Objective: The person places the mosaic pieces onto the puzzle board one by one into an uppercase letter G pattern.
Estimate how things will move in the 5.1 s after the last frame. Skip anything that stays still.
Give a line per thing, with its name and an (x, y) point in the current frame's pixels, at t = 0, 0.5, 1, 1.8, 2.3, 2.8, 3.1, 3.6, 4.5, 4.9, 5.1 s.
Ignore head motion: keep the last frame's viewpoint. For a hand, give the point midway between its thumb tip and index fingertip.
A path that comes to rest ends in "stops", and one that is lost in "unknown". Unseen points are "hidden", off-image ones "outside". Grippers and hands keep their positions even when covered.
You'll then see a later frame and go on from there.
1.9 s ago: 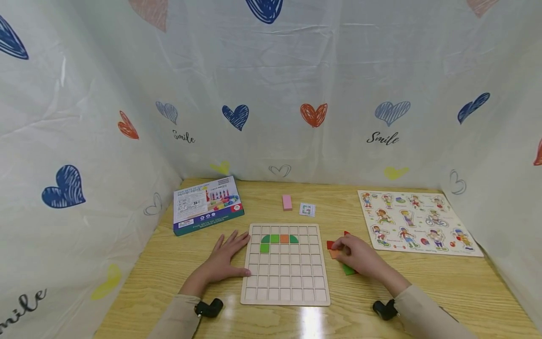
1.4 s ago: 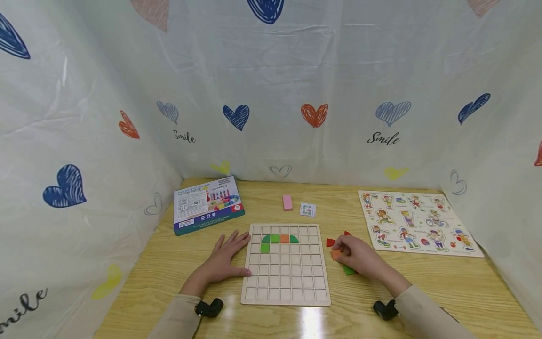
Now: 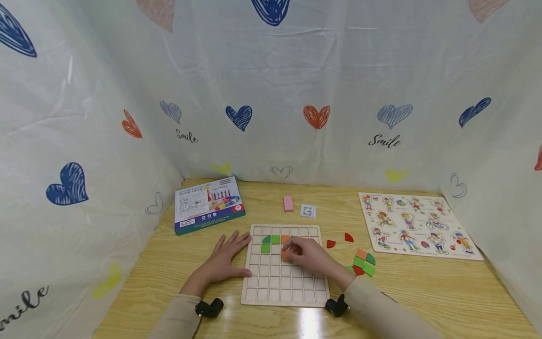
orange square tile: (286, 255) (269, 257) stops
right hand: (282, 256) (266, 257) (261, 258) (261, 262) (262, 262) (272, 259) (287, 259) (323, 255) (345, 273) (346, 266) (342, 264)

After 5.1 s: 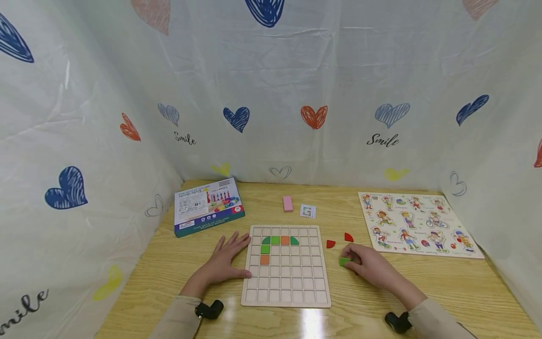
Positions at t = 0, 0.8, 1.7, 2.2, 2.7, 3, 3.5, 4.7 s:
light green square tile: (345, 261) (309, 260) (266, 268) stops
right hand: (342, 264) (305, 262) (263, 268) (260, 273) (261, 274) (262, 274) (280, 266) (329, 249)

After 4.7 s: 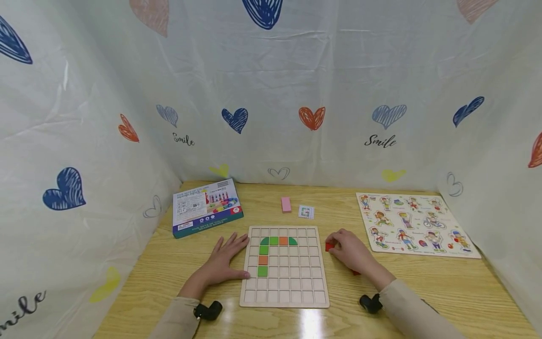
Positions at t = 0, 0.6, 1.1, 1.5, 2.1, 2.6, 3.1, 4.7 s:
red quarter-circle tile: (329, 246) (328, 248) (310, 253) (284, 267) (260, 281) stops
right hand: (327, 249) (326, 249) (309, 256) (282, 269) (257, 283) (259, 287) (261, 286) (325, 260)

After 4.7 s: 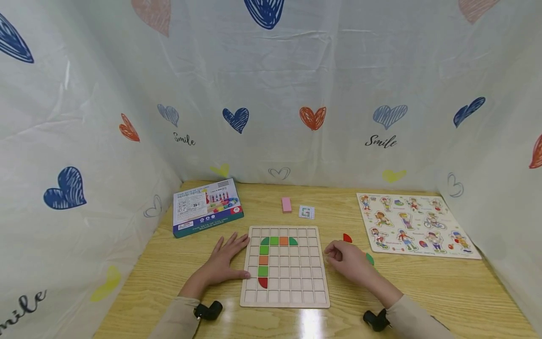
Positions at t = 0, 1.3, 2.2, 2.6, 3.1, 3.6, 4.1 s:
light green square tile: hidden (352, 258) (304, 271) (281, 279) (272, 281) stops
right hand: (325, 260) (350, 262) (300, 271) (278, 280) (269, 283) (270, 287) (274, 284)

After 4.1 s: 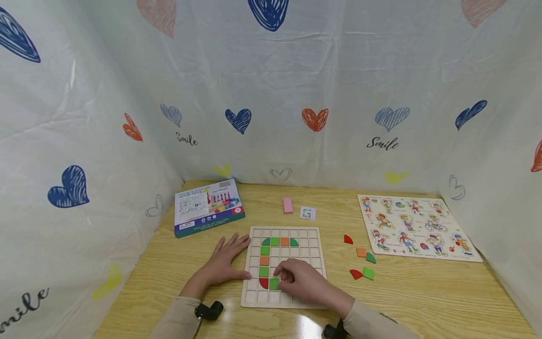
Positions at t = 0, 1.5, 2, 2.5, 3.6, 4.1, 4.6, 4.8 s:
orange square tile: (361, 252) (361, 253) (356, 255) (347, 255) (302, 277) (287, 284) stops
right hand: (275, 284) (357, 256) (353, 259) (344, 257) (298, 279) (283, 286) stops

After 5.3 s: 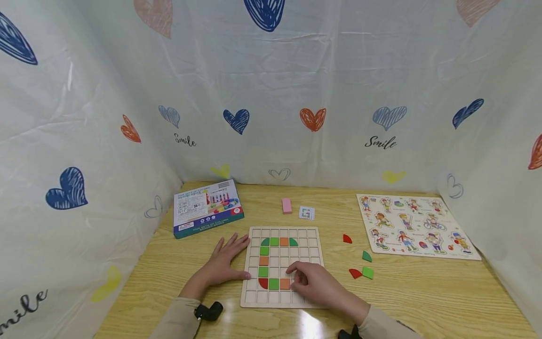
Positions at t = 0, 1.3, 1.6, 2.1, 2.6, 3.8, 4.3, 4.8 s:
dark green quarter-circle tile: (367, 256) (366, 255) (366, 256) (365, 256) (363, 257) (342, 263) (314, 276) (295, 283)
right hand: (287, 283) (361, 257) (362, 260) (362, 261) (359, 261) (341, 262) (313, 277) (294, 287)

